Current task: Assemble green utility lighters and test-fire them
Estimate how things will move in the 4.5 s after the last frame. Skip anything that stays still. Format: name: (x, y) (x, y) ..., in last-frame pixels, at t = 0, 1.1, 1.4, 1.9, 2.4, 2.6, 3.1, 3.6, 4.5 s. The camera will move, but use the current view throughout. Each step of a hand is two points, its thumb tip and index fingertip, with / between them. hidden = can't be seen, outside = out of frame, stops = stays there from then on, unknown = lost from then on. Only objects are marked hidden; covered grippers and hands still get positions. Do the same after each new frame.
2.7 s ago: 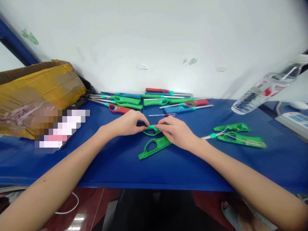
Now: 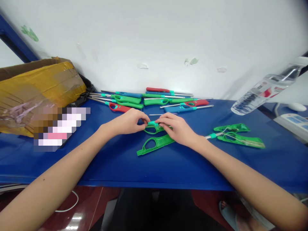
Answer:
left hand: (146, 126)/(151, 126) (145, 126)/(149, 128) (145, 127)/(149, 126) (148, 126)/(149, 126) (150, 130)/(151, 128) (153, 133)/(152, 130) (153, 133)/(153, 130) (150, 135)/(154, 129) (149, 131)/(154, 128)

